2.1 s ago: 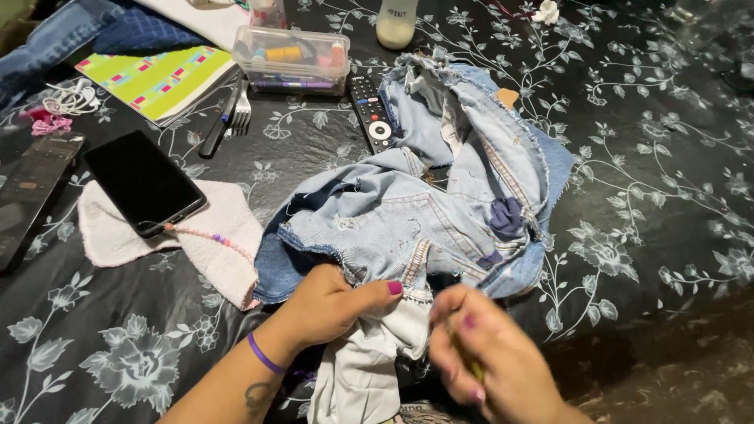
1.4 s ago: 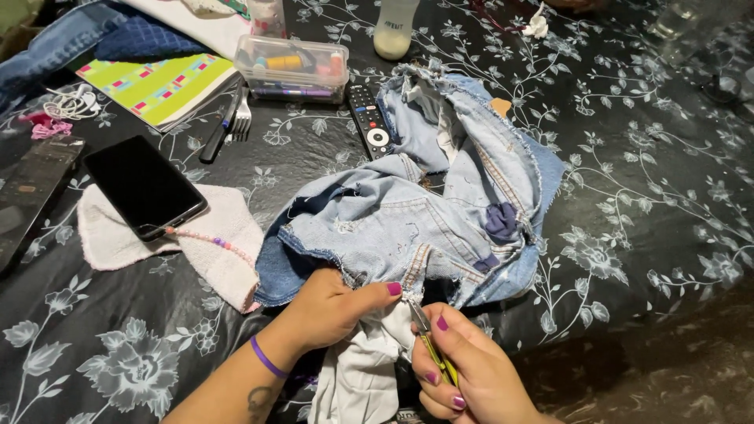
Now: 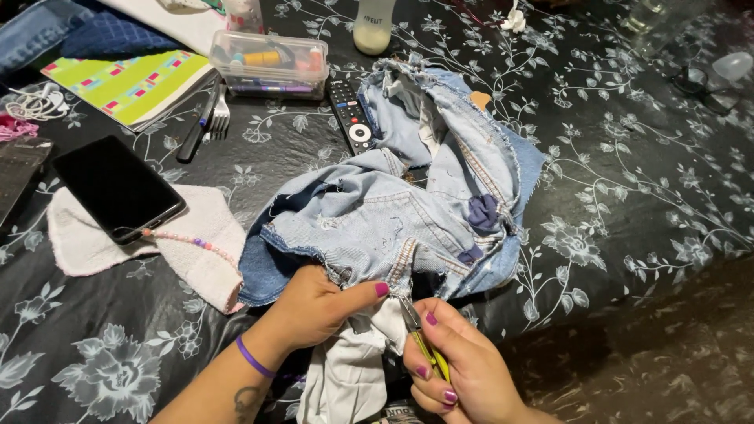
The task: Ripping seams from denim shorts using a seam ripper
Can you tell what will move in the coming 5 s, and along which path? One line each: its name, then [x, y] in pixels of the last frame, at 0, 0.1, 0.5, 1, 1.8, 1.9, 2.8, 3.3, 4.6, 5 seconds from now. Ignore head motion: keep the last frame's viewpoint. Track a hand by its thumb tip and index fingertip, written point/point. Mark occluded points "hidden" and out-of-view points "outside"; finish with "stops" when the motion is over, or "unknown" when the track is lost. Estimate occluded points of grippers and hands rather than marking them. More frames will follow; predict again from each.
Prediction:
yellow thread snips: [425, 342] [425, 342] [425, 338] [434, 319] [426, 335] [429, 333] [429, 337] [443, 331] [440, 344] [421, 346]
left hand: [385, 291]/[328, 306] [384, 291]/[332, 305] [385, 292]/[324, 308] [384, 296]/[329, 311] [384, 293]/[342, 305] [382, 294]/[345, 307] [383, 295]/[326, 304] [384, 296]/[321, 309] [385, 293]/[320, 319] [380, 287]/[326, 309]
right hand: [425, 314]/[414, 316] [426, 314]/[416, 322] [426, 310]/[414, 313] [434, 302]/[433, 302] [424, 312]/[430, 326] [424, 309]/[431, 318] [428, 318]/[433, 330] [441, 314]/[442, 319] [439, 324]/[441, 334] [419, 321]/[425, 338]

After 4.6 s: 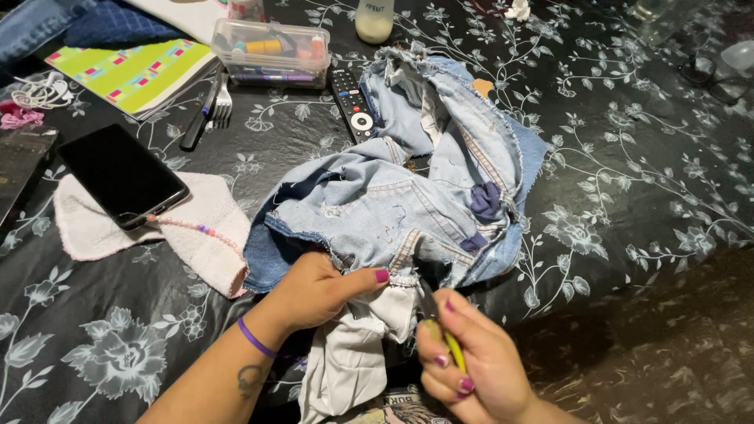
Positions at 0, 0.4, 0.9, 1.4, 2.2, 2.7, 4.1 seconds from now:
yellow thread snips: [441, 329] [422, 331] [417, 330] [416, 327] [411, 329] stops
left hand: [386, 279]/[322, 304] [381, 273]/[328, 294] [383, 274]/[329, 296] [385, 276]/[329, 296] [386, 288]/[327, 304] [388, 286]/[327, 302] [387, 284]/[342, 294]
right hand: [439, 310]/[442, 319] [420, 306]/[426, 323] [416, 306]/[419, 319] [416, 303]/[422, 316] [413, 306]/[416, 321] [417, 304]/[421, 321] [412, 300]/[415, 313]

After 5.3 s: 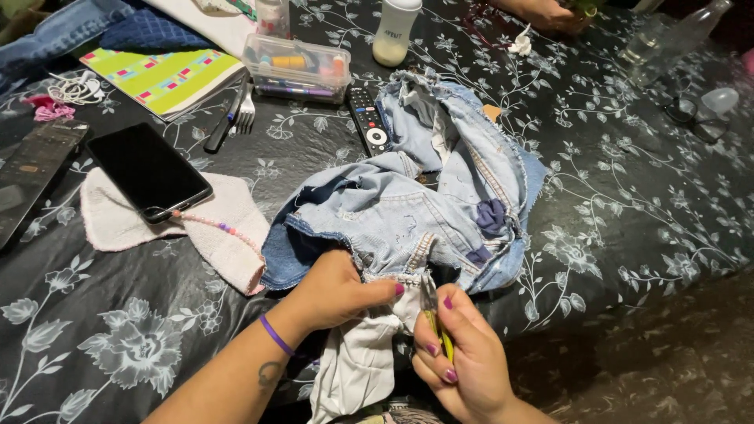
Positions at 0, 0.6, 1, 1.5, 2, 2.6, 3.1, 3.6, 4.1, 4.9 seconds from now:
yellow thread snips: [436, 323] [428, 327] [429, 328] [429, 327] [427, 318] [465, 268] [462, 262] [473, 248] [443, 350] [435, 341]
left hand: [398, 290]/[353, 292] [399, 289]/[349, 294] [398, 290]/[342, 295] [398, 289]/[342, 296] [400, 290]/[341, 297] [395, 293]/[382, 292] [385, 293]/[365, 295] [401, 284]/[338, 300] [399, 281]/[342, 302] [402, 288]/[383, 303]
right hand: [440, 300]/[442, 310] [432, 305]/[436, 319] [431, 306]/[434, 319] [432, 305]/[434, 317] [430, 295]/[436, 310] [427, 271]/[440, 276] [416, 264]/[455, 271] [432, 254]/[459, 256] [442, 309]/[418, 351] [439, 299]/[398, 345]

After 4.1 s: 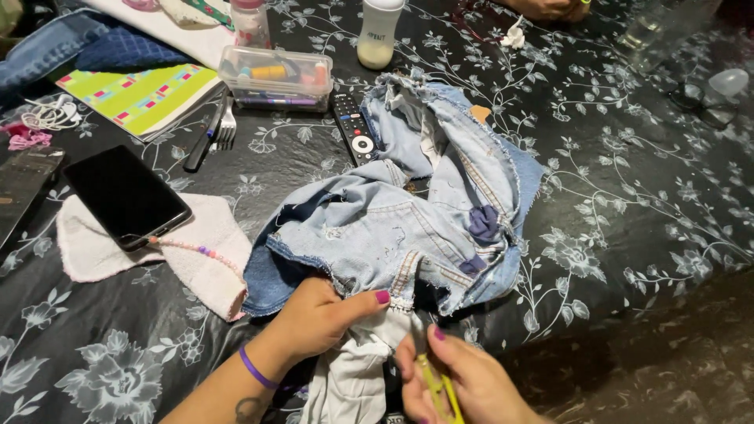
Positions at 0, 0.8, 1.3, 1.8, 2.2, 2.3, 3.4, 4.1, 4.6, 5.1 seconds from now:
yellow thread snips: [434, 375] [425, 363] [416, 357] [419, 364] [421, 365] [419, 363] [426, 350] [421, 359] [417, 359] [414, 364]
left hand: [386, 300]/[326, 327] [388, 308]/[369, 325] [388, 310]/[332, 325] [390, 308]/[363, 334] [387, 307]/[369, 328] [387, 308]/[382, 327] [388, 307]/[335, 323] [384, 313]/[378, 315] [381, 311]/[369, 312] [382, 302]/[371, 328]
right hand: [432, 329]/[407, 376] [429, 318]/[387, 369] [418, 313]/[398, 357] [421, 321]/[400, 366] [421, 321]/[402, 367] [420, 322]/[401, 366] [431, 308]/[410, 356] [422, 317]/[402, 365] [419, 317]/[396, 362] [412, 322]/[391, 368]

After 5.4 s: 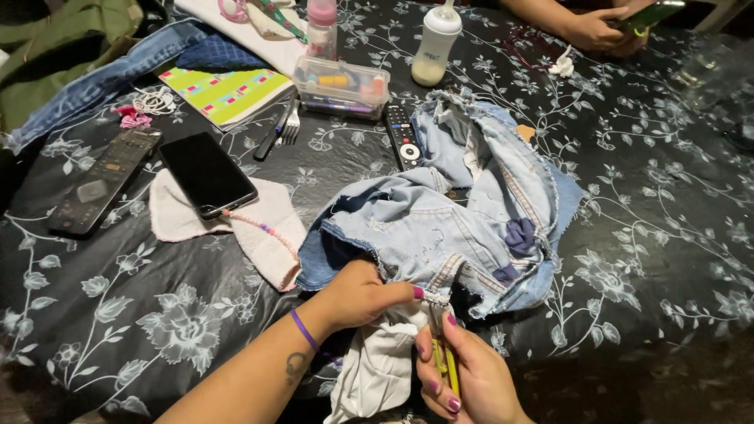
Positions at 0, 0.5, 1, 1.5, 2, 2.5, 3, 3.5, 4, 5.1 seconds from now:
yellow thread snips: [443, 353] [442, 357] [442, 351] [443, 351] [438, 345] [434, 340] [440, 346] [440, 345] [437, 341] [491, 284]
left hand: [420, 294]/[369, 307] [419, 292]/[376, 312] [419, 303]/[378, 306] [420, 302]/[415, 301] [420, 305]/[370, 306] [418, 303]/[377, 306] [421, 301]/[370, 305] [419, 301]/[396, 308] [420, 302]/[385, 306] [419, 302]/[423, 294]
right hand: [446, 313]/[422, 353] [444, 314]/[419, 354] [443, 313]/[420, 351] [447, 312]/[422, 349] [446, 307]/[418, 341] [438, 300]/[421, 339] [443, 309]/[420, 345] [442, 307]/[416, 344] [441, 306]/[415, 338] [446, 282]/[481, 294]

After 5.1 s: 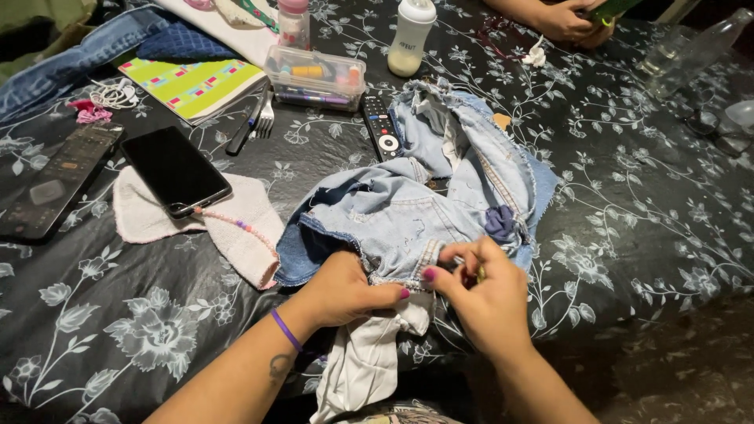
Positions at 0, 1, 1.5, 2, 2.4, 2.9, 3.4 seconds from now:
light blue denim shorts: [419, 216] [408, 198] [407, 203] [409, 207] [415, 220] [419, 216] [411, 213]
yellow thread snips: [474, 271] [454, 213] [431, 227] [446, 224] [472, 257] [479, 274] [471, 256]
left hand: [404, 292]/[407, 284] [404, 263]/[396, 261] [376, 276]/[380, 260] [381, 282]/[389, 262] [391, 272]/[352, 304] [384, 264]/[353, 297] [390, 282]/[354, 290]
right hand: [430, 270]/[464, 281] [400, 229]/[441, 229] [390, 257]/[428, 246] [397, 248]/[439, 239] [451, 260]/[451, 266] [433, 273]/[442, 274] [431, 255]/[445, 257]

